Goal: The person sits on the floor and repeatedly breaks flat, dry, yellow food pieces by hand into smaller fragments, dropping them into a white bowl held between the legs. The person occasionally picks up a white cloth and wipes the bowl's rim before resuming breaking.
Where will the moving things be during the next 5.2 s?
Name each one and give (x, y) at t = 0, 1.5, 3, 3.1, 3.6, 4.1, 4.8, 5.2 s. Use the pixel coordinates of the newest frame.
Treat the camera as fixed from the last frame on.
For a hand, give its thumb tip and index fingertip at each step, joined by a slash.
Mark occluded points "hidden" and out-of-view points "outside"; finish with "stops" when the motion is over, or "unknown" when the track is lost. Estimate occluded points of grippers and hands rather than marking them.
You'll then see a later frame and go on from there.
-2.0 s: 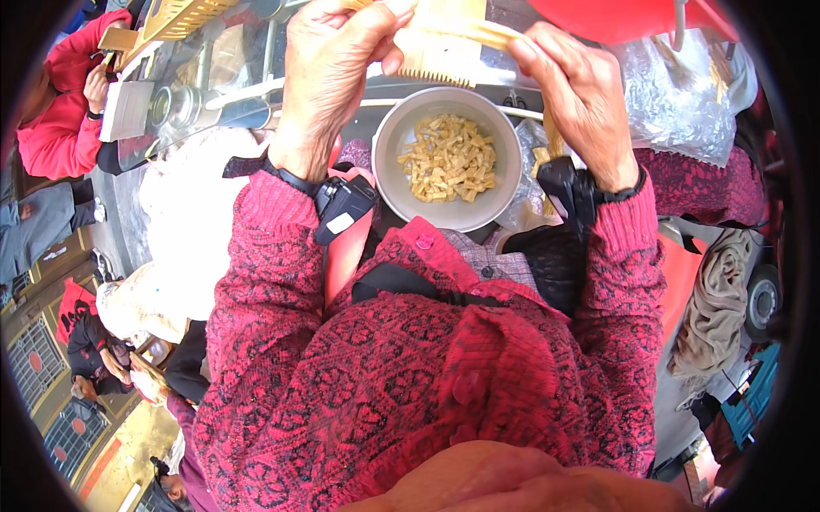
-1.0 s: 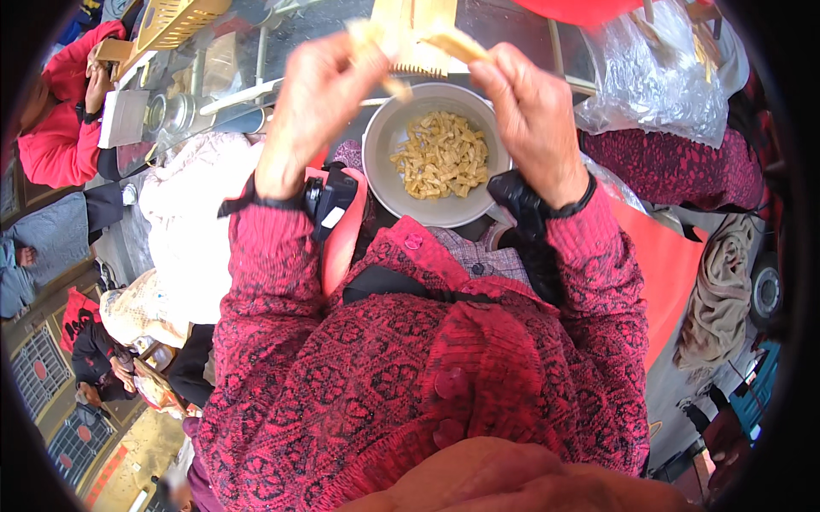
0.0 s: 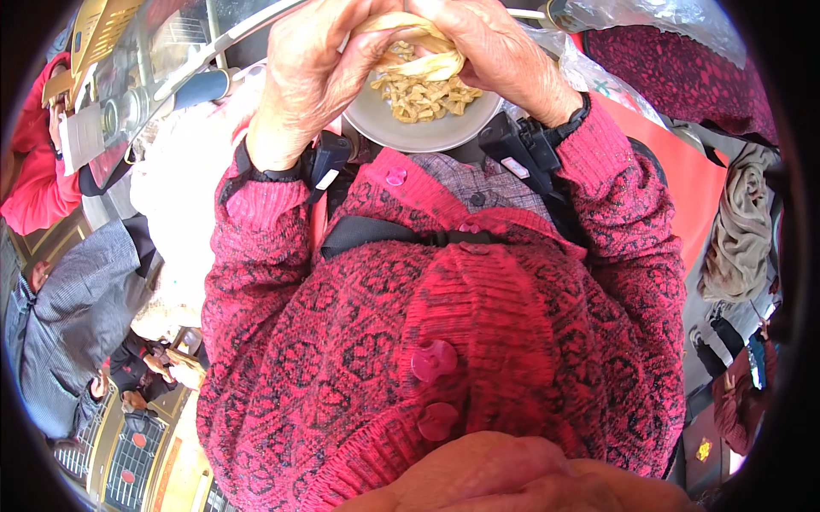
long yellow tofu skin strip: (416, 41) (424, 28) (319, 67) (375, 47) (389, 28) (425, 50) (434, 49) (415, 21)
left hand: (379, 22)/(382, 8) (414, 26)/(414, 17) (339, 7)/(363, 13) (338, 29)/(353, 39) (387, 37)/(376, 33) (393, 2)/outside (376, 7)/(442, 3) outside
right hand: (411, 3)/(391, 31) (459, 25)/(449, 22) (315, 165)/(315, 145) (384, 26)/(383, 20) (393, 8)/(400, 28) (426, 14)/(421, 32) (469, 7)/outside (484, 27)/(483, 22)

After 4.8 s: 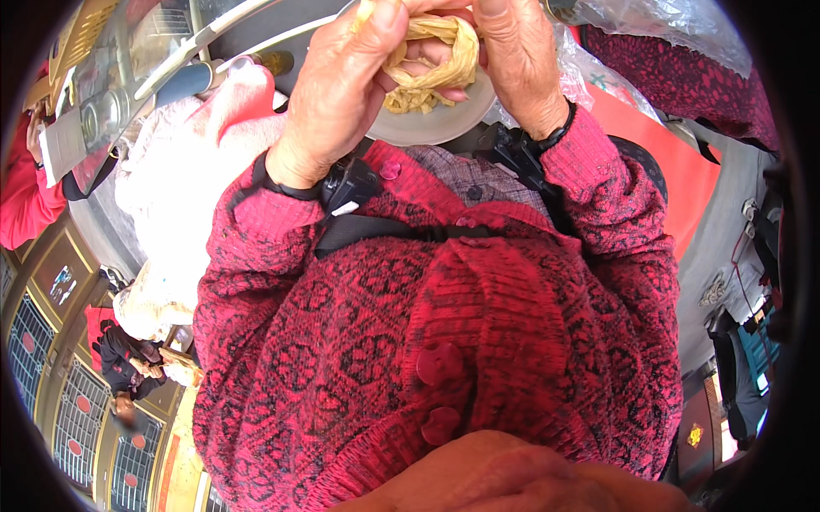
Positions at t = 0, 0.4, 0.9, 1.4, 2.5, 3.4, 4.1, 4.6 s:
long yellow tofu skin strip: (436, 45) (415, 13) (359, 11) outside (404, 28) (388, 57) (394, 12) outside
left hand: outside outside outside outside (393, 23)/(398, 7) (419, 41)/outside outside outside
right hand: (477, 1)/outside (486, 21)/(484, 15) (417, 41)/(436, 39) outside outside (397, 42)/(390, 23) (452, 34)/(448, 26) outside

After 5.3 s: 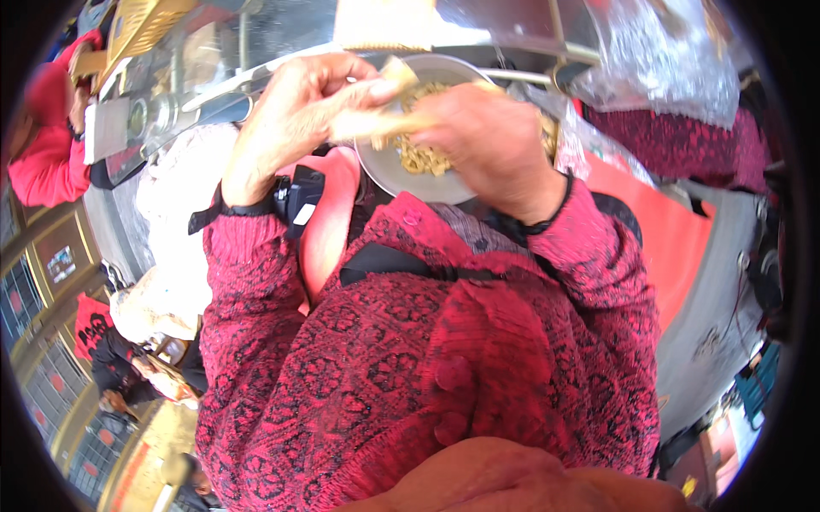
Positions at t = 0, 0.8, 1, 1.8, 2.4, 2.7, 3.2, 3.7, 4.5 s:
long yellow tofu skin strip: (404, 118) (437, 111) (427, 87) (434, 120) (455, 96) (445, 101) (412, 18) (517, 30) (433, 167)
left hand: (378, 86)/(367, 102) (440, 123)/(446, 127) (418, 100)/(417, 87) (456, 130)/(466, 78) (372, 64)/(432, 63) (426, 100)/(428, 101) (327, 5)/(309, 15) (343, 2)/(337, 3) (380, 129)/(381, 156)
right hand: (415, 137)/(416, 124) (450, 91)/(440, 76) (444, 83)/(427, 89) (452, 99)/(435, 99) (518, 95)/(514, 103) (469, 115)/(464, 108) (454, 37)/(469, 37) (462, 33)/(486, 40) (441, 211)/(431, 203)

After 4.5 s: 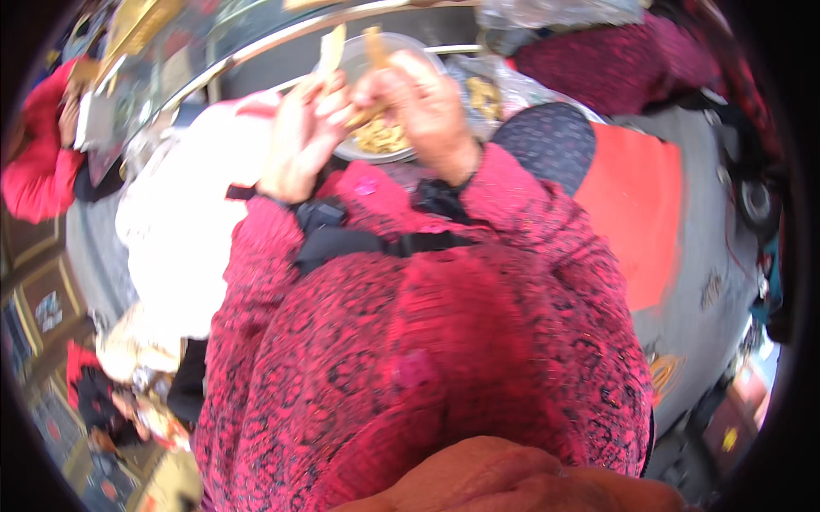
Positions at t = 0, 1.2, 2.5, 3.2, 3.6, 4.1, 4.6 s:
long yellow tofu skin strip: (365, 77) (344, 100) (362, 110) (386, 105) (373, 106) (383, 111) (394, 119)
left hand: (322, 70)/(324, 87) (338, 108)/(353, 116) (377, 112)/(371, 58) (302, 70)/(357, 57) (357, 91)/(367, 98) (323, 103)/(327, 100) (380, 78)/(406, 82)
right hand: (369, 85)/(365, 94) (340, 117)/(350, 98) (379, 85)/(364, 87) (409, 96)/(419, 85) (386, 122)/(401, 110) (426, 128)/(435, 113) (431, 109)/(423, 98)

